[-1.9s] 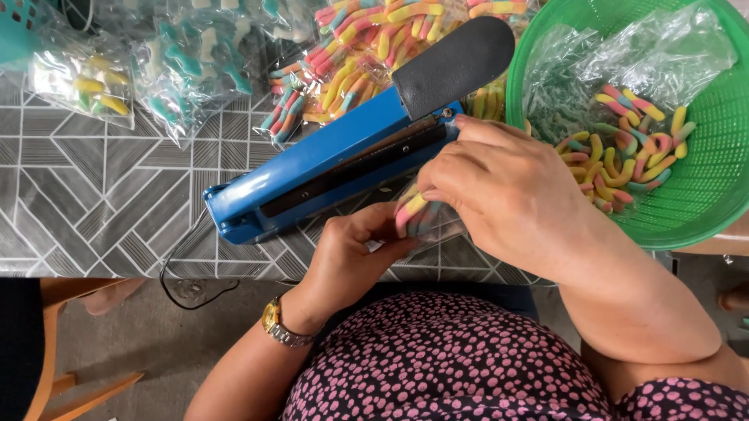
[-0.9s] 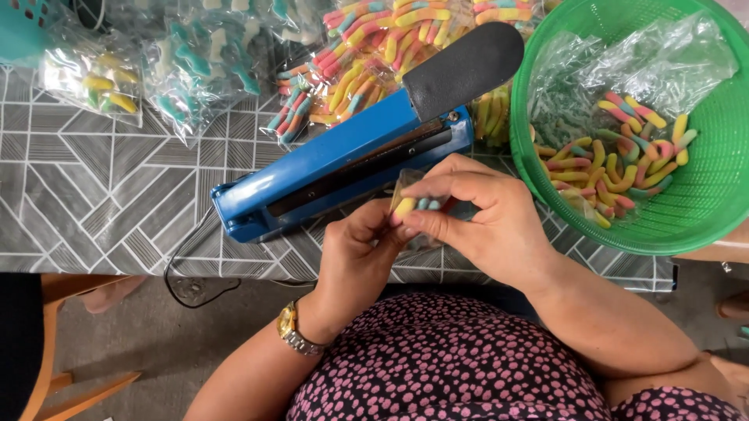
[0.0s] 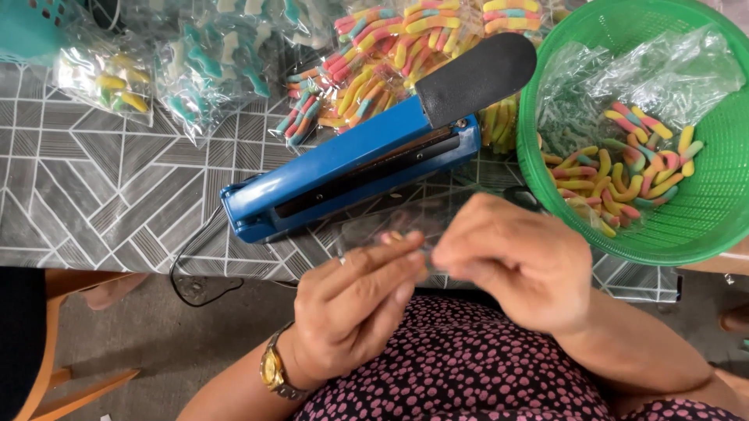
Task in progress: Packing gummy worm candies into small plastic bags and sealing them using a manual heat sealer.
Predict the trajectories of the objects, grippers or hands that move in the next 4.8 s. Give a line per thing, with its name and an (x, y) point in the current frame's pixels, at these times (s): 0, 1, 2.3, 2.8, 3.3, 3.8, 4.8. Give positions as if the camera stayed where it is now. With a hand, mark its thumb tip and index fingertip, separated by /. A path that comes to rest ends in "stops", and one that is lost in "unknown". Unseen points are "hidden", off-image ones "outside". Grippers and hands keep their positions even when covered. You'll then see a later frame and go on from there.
clear bag filled with gummy worms: (404, 243) (372, 235) stops
left hand: (412, 283)/(421, 258) (372, 214)/(371, 216) (367, 218)/(377, 220) (365, 216)/(377, 217) (380, 241)/(385, 230) (383, 239)/(385, 241) (382, 237)/(385, 229)
right hand: (448, 271)/(439, 263) (367, 237)/(342, 169) unknown

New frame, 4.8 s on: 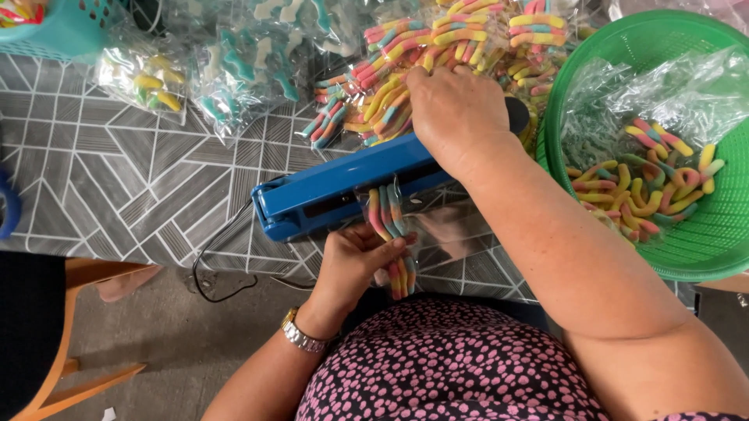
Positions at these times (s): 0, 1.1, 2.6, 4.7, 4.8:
clear bag filled with gummy worms: (393, 239) (393, 248) (391, 241) hidden (420, 46)
left hand: (404, 241)/(406, 234) (410, 242)/(403, 236) (410, 239)/(402, 236) (430, 306)/(409, 315) (424, 303)/(396, 313)
right hand: (427, 92)/(415, 77) (416, 205)/(389, 177) (394, 178)/(386, 179) unknown

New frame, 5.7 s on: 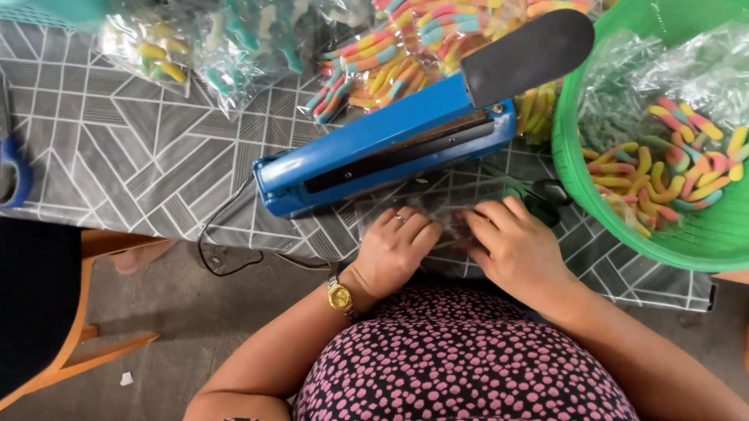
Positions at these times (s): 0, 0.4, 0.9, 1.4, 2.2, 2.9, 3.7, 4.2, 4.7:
small clear plastic bag: (448, 226) (458, 230) (453, 262) (449, 258) (458, 247) (459, 247) (460, 228) (459, 230) (451, 233)
small bunch of gummy worms: (685, 122) (685, 122) (685, 122) (685, 122) (695, 110) (674, 120) (508, 198) (496, 201) (465, 220)
left hand: (438, 230)/(439, 229) (428, 248)/(423, 237) (443, 284)/(447, 237) (433, 254)/(445, 258) (443, 245)/(448, 254) (443, 243)/(451, 241) (443, 241)/(457, 226) (447, 246)/(459, 216) (457, 248)/(459, 216)
right hand: (468, 237)/(465, 218) (507, 230)/(499, 230) (482, 260)/(472, 254) (748, 109)/(738, 116) (674, 114)/(675, 104) (663, 128)/(667, 112) (506, 199)/(496, 190) (496, 203)/(489, 184) (472, 215)/(458, 207)

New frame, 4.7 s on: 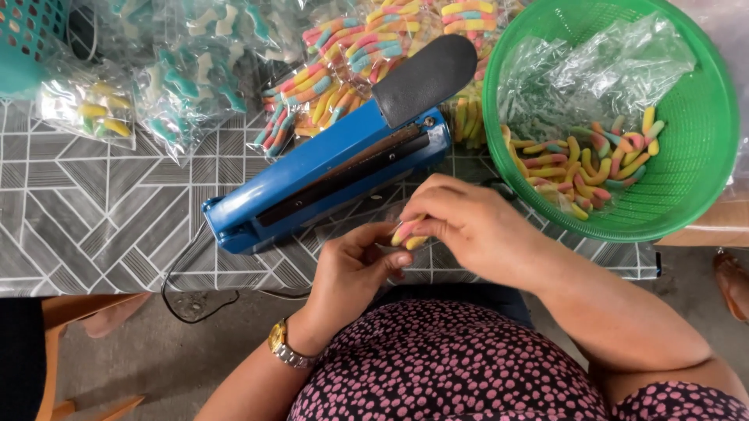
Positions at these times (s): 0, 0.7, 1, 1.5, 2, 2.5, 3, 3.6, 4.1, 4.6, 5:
small clear plastic bag: (404, 246) (407, 242) (410, 235) (405, 237) (407, 251) (426, 281) (425, 316) (424, 256) (397, 262) (408, 208) (404, 233)
small bunch of gummy worms: (410, 233) (412, 225) (409, 224) (401, 236) (407, 248) (418, 280) (406, 305) (422, 263) (416, 260) (410, 258) (407, 263)
left hand: (410, 260)/(409, 229) (408, 250)/(414, 226) (410, 250)/(416, 222) (414, 249)/(400, 191) (409, 270)/(411, 241) (400, 282)/(408, 260) (414, 305)/(427, 284) (423, 289)/(428, 270) (418, 278)/(413, 266) (424, 275)/(411, 265) (420, 278)/(404, 232)
right hand: (415, 227)/(401, 222) (430, 224)/(430, 209) (424, 221)/(412, 194) (410, 231)/(406, 225) (426, 247)/(417, 241) (458, 315)/(441, 300) (449, 378)/(449, 341) (435, 248)/(433, 241) (418, 257)/(407, 247) (412, 240)/(418, 186) (418, 251)/(417, 198)

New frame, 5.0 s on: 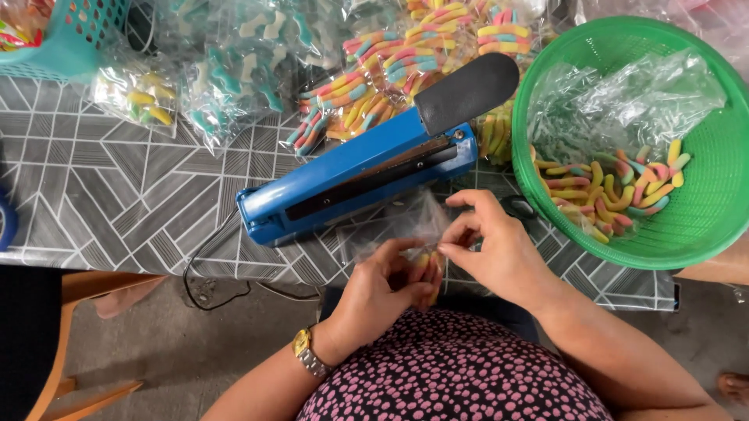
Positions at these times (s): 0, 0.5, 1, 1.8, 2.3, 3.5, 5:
small clear plastic bag: (426, 243) (431, 244) (376, 206) (355, 209) (355, 207) (353, 204) (380, 212)
small bunch of gummy worms: (426, 272) (433, 269) (378, 215) (356, 215) (355, 213) (355, 210) (378, 228)
left hand: (438, 289)/(425, 242) (443, 287)/(426, 284) (405, 236)/(392, 226) (379, 227)/(384, 236) (376, 225)/(379, 234) (367, 226)/(381, 235) (389, 246)/(387, 236)
right hand: (438, 262)/(442, 210) (436, 251)/(442, 203) (402, 195)/(402, 179) (352, 238)/(330, 173) (352, 226)/(332, 182) (340, 66)/(341, 24) (388, 217)/(380, 212)

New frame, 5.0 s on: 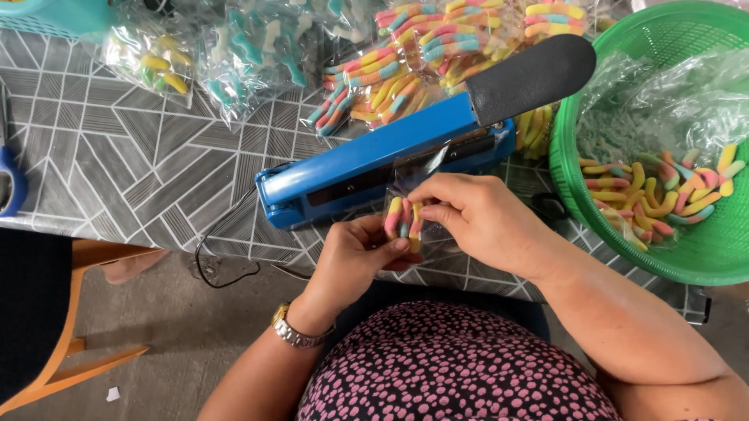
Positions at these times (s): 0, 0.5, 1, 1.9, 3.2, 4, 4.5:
blue heat sealer with black handle: (405, 143) (405, 143) (405, 143) hidden (402, 161) stops
small clear plastic bag: (407, 205) (412, 213) (369, 197) (375, 195) (377, 202) stops
small bunch of gummy worms: (404, 221) (414, 229) (365, 201) (376, 200) stops
left hand: (414, 241)/(411, 229) (436, 250)/(428, 239) (394, 214)/(391, 218) (390, 216)/(400, 223) (392, 232)/(401, 223) (390, 226)/(407, 217) (389, 226)/(405, 221)
right hand: (417, 211)/(408, 205) (421, 203)/(438, 155) (364, 237)/(350, 175) unknown

